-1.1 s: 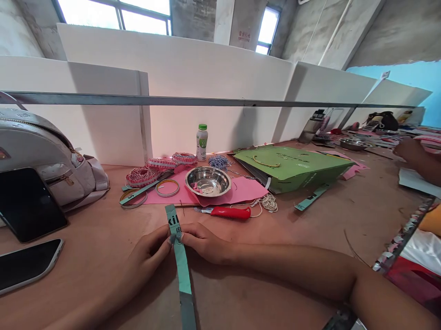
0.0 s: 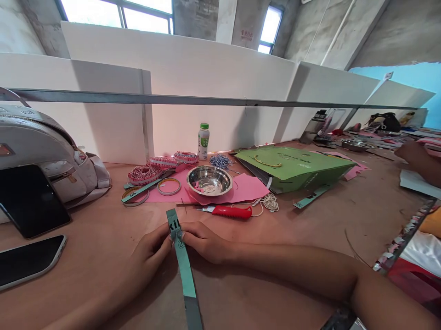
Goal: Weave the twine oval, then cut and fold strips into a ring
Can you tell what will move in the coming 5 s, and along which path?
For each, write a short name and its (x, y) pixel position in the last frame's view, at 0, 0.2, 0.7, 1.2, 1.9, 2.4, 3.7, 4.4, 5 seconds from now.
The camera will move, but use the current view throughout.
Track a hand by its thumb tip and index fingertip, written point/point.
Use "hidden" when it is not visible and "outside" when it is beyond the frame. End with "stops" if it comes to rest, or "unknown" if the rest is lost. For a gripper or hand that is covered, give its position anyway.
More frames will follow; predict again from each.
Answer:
teal and dark paper strip: (186, 275) (188, 282) (190, 278) (187, 283) (191, 278) (188, 278) (187, 284) (186, 280) (185, 266)
left hand: (175, 234)/(184, 234) (174, 240)/(172, 253) (174, 235)/(178, 246) (173, 241)/(169, 256) (177, 236)/(183, 246) (176, 231)/(184, 231) (173, 237)/(168, 253) (177, 234)/(177, 247) (169, 221)/(171, 229)
right hand: (175, 235)/(176, 249) (178, 240)/(178, 252) (175, 233)/(170, 244) (175, 242)/(178, 253) (178, 236)/(176, 245) (177, 232)/(183, 243) (176, 238)/(183, 248) (181, 223)/(189, 233) unknown

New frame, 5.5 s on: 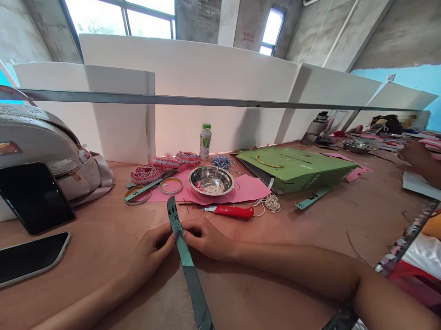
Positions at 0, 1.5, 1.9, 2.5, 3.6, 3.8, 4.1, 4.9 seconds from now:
teal and dark paper strip: (188, 266) (184, 265) (183, 269) (182, 261) (184, 259) (184, 257) (179, 253) (182, 256)
left hand: (180, 233)/(188, 236) (178, 229)/(186, 233) (179, 229)/(191, 228) (169, 220)/(172, 230) (176, 239)/(171, 255) (180, 236)/(182, 248) (178, 228)/(188, 229) (179, 236)/(181, 246)
right hand: (179, 235)/(175, 246) (177, 230)/(186, 245) (178, 230)/(177, 245) (176, 235)/(183, 248) (181, 241)/(172, 245) (182, 237)/(173, 241) (178, 232)/(173, 241) (181, 237)/(168, 240)

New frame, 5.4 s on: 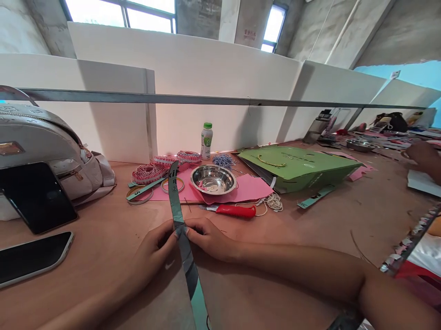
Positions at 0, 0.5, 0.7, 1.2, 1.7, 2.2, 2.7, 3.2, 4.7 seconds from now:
teal and dark paper strip: (185, 247) (182, 252) (182, 250) (182, 242) (183, 241) (177, 224) (177, 228) (178, 216) (178, 212)
left hand: (181, 229)/(188, 234) (181, 232)/(186, 242) (180, 234)/(187, 240) (180, 229)/(191, 228) (181, 231)/(186, 238) (179, 223)/(179, 235) (178, 234)/(179, 244) (179, 227)/(175, 243) (181, 232)/(190, 238)
right hand: (179, 232)/(174, 243) (179, 241)/(177, 248) (182, 241)/(177, 246) (180, 232)/(175, 243) (181, 232)/(182, 243) (180, 229)/(177, 238) (180, 237)/(174, 243) (179, 226)/(179, 237) (181, 233)/(172, 242)

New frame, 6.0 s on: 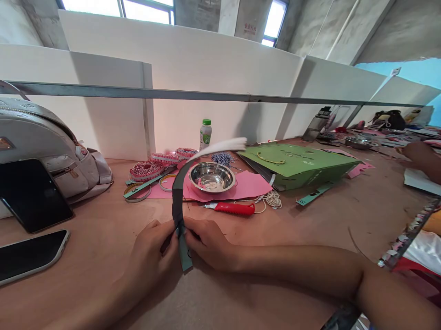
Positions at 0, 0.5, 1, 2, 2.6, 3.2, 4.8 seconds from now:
teal and dark paper strip: (178, 191) (172, 190) (171, 187) (173, 179) (169, 172) (162, 168) (160, 155)
left hand: (177, 230)/(174, 248) (177, 223)/(185, 226) (178, 228)/(181, 239) (180, 227)/(186, 228) (180, 228)/(185, 234) (179, 225)/(185, 228) unknown
right hand: (183, 232)/(176, 237) (181, 227)/(175, 238) (182, 233)/(176, 241) (181, 228)/(174, 233) (182, 230)/(170, 235) (179, 230)/(174, 238) (180, 220)/(192, 234)

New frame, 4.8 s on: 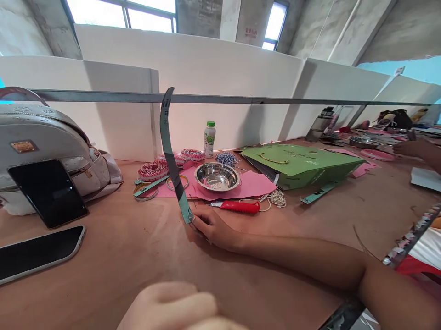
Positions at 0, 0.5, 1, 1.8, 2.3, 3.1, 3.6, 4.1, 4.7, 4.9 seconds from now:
teal and dark paper strip: (169, 156) (170, 158) (155, 169) (192, 237) (172, 224) (172, 198) (176, 194) (174, 203) (176, 198) (179, 198)
right hand: (189, 217)/(200, 230) (187, 218)/(198, 231) (187, 231)/(199, 242) (204, 189)/(198, 187) (200, 198)/(191, 196) (190, 219)/(188, 223) (190, 226)/(185, 223) (189, 234)/(189, 230) (190, 220)/(191, 206) (195, 204)/(191, 201)

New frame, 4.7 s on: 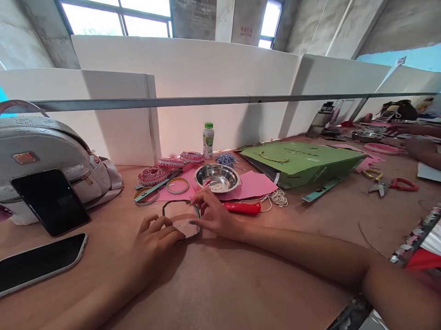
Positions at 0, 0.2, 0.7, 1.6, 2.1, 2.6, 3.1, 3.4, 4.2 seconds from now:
teal and dark paper strip: (175, 202) (178, 202) (187, 204) (178, 193) (192, 202) (169, 196) (166, 193) (153, 200) (146, 203)
thin roll of tape: (178, 186) (178, 186) (178, 186) (178, 186) (176, 185) (175, 170) (183, 212) (180, 218) (184, 223)
left hand: (181, 234)/(184, 240) (180, 239)/(186, 242) (181, 243)/(187, 244) (181, 234)/(181, 239) (183, 242)/(189, 245) (170, 224)/(174, 223) (172, 221)/(171, 214) (178, 226)/(169, 221) (168, 221)/(172, 224)
right hand: (190, 224)/(190, 210) (194, 208)/(190, 204) (204, 199)/(204, 206) (199, 202)/(196, 210) (187, 193)/(180, 192) (178, 182)/(177, 183) (180, 226)/(184, 222) (181, 231)/(182, 233) (185, 231)/(175, 218)

